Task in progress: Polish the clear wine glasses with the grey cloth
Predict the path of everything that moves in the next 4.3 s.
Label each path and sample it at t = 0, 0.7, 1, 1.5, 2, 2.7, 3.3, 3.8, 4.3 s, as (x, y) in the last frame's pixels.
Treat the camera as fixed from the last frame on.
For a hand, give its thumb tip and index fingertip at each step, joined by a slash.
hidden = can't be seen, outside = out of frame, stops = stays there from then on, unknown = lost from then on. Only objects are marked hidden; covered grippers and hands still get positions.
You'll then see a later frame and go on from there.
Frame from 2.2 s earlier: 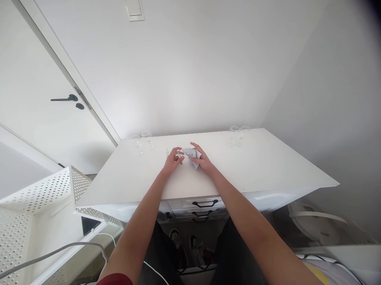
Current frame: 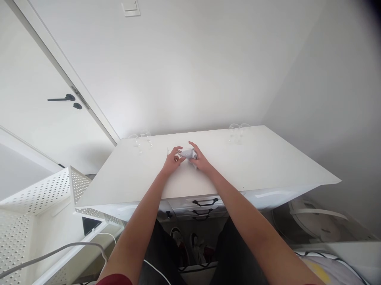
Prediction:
grey cloth: (189, 154) (196, 152) (190, 156) (189, 155) (206, 152) (202, 149) (195, 152) (192, 152) (197, 144)
clear wine glass: (181, 154) (179, 153) (181, 155) (181, 154) (181, 148) (188, 152) (190, 152) (189, 151) (188, 155)
left hand: (184, 158)/(182, 149) (182, 155)/(181, 150) (184, 157)/(182, 153) (181, 153)/(182, 151) (177, 152)/(177, 148) (184, 156)/(183, 160) (185, 157)/(182, 162) (184, 155)/(181, 161) (184, 160)/(180, 164)
right hand: (190, 161)/(188, 143) (196, 152)/(195, 142) (189, 161)/(187, 146) (187, 157)/(187, 149) (203, 145)/(207, 144) (212, 141)/(205, 142) (203, 143)/(196, 147) (200, 143)/(195, 146) (184, 157)/(181, 156)

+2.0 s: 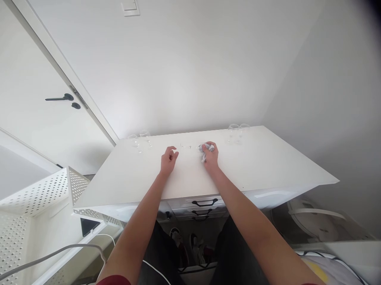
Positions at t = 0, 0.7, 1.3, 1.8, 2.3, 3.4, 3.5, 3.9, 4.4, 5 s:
grey cloth: (206, 152) (202, 149) (195, 153) (192, 152) (197, 144) (186, 157) (186, 157) (187, 162) stops
clear wine glass: (180, 148) (187, 153) (189, 153) (188, 151) (188, 155) (179, 151) stops
left hand: (177, 152)/(177, 149) (184, 157)/(183, 160) (185, 158)/(182, 162) (183, 156)/(180, 161) (184, 160)/(180, 164) (184, 154)/(185, 152) (183, 154)/(187, 151) (183, 155)/(181, 145) (181, 153)/(178, 145) (181, 154)/(178, 145)
right hand: (203, 145)/(207, 145) (212, 141)/(205, 142) (203, 143)/(196, 147) (200, 143)/(195, 146) (184, 157)/(181, 156) (183, 156)/(182, 147) (183, 156)/(182, 148) (182, 157)/(184, 157) (182, 157)/(186, 159) (184, 155)/(188, 158)

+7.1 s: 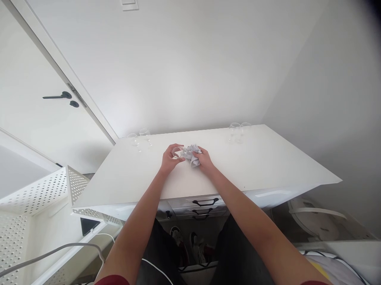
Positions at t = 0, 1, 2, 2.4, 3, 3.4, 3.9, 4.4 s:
grey cloth: (192, 155) (192, 151) (196, 154) (187, 158) hidden hidden hidden (246, 159)
clear wine glass: (181, 152) (179, 150) (179, 149) (176, 148) (177, 148) (177, 147) (197, 143) (244, 141)
left hand: (186, 158)/(180, 147) (184, 156)/(177, 145) (181, 152)/(174, 141) (180, 151)/(174, 141) (181, 151)/(175, 141) (179, 150)/(170, 141) (168, 147)/(166, 147) unknown
right hand: (192, 151)/(191, 148) (196, 145)/(194, 145) (198, 150)/(195, 148) (185, 164)/(179, 160) (183, 165)/(177, 161) (183, 165)/(179, 160) (200, 159)/(196, 154) (242, 157)/(239, 152)

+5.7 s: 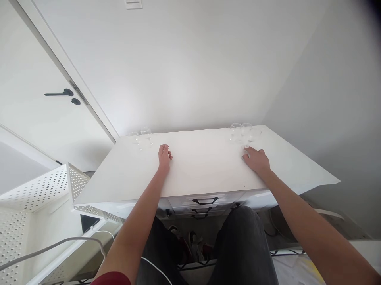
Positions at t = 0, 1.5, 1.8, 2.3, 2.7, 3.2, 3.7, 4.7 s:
grey cloth: hidden (250, 155) (250, 155) (249, 154) (251, 154) (216, 152) (192, 148) (181, 154)
clear wine glass: (136, 138) (136, 138) (137, 141) (156, 137) (179, 149) (178, 148) (174, 146) (177, 151)
left hand: (167, 146)/(169, 149) (134, 147)/(133, 142) (134, 145)/(135, 142) (153, 141)/(153, 138) (184, 152)/(182, 145) (183, 150)/(180, 144) (178, 146)/(175, 141) (177, 146)/(179, 144)
right hand: (246, 155)/(245, 149) (247, 155)/(247, 150) (247, 155)/(247, 151) (247, 154)/(248, 153) (246, 153)/(253, 152) (220, 142)/(220, 148) (197, 148)/(197, 141) (180, 161)/(181, 140)

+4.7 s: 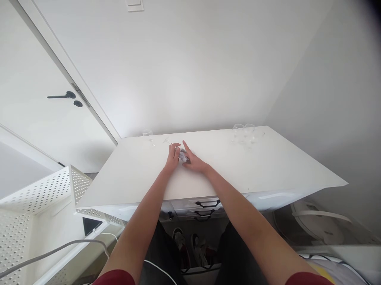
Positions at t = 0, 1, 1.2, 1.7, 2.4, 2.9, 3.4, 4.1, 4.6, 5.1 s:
grey cloth: (183, 156) (185, 152) (189, 149) (190, 149) (188, 149) (190, 150) (188, 152) (187, 152) (194, 148) (191, 148)
left hand: (179, 148)/(181, 146) (183, 151)/(182, 147) (182, 151)/(181, 146) (183, 152)/(181, 146) (183, 151)/(180, 147) (185, 153)/(183, 147) (185, 154)/(183, 148) (186, 154)/(183, 148) (183, 150)/(180, 146) (180, 148)/(179, 146)
right hand: (183, 163)/(183, 141) (187, 159)/(185, 141) (190, 157)/(190, 138) (192, 156)/(190, 140) (192, 157)/(189, 142) (192, 157)/(189, 144) (189, 158)/(186, 145) (189, 159)/(184, 145) (195, 153)/(195, 142) (192, 146)/(195, 149)

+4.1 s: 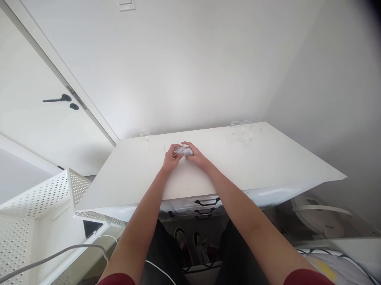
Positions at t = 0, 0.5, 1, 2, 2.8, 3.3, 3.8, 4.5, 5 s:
grey cloth: (185, 151) (192, 147) (188, 147) (193, 150) (191, 143) (184, 146) (190, 143) (187, 147) (186, 146)
clear wine glass: (179, 151) (177, 150) (175, 148) (183, 150) (187, 147) (187, 146) (188, 149) (187, 147) (183, 147)
left hand: (184, 153)/(181, 148) (181, 150)/(178, 145) (177, 147)/(177, 145) (183, 152)/(180, 148) (184, 152)/(181, 158) (184, 152)/(182, 159) (186, 156)/(184, 160) (186, 154)/(185, 159) (183, 151)/(182, 158)
right hand: (187, 159)/(182, 145) (192, 152)/(192, 141) (189, 145)/(193, 148) (194, 145)/(202, 147) (197, 140)/(192, 141) (195, 142)/(187, 143) (183, 151)/(185, 142) (194, 139)/(185, 142) (189, 148)/(185, 145)

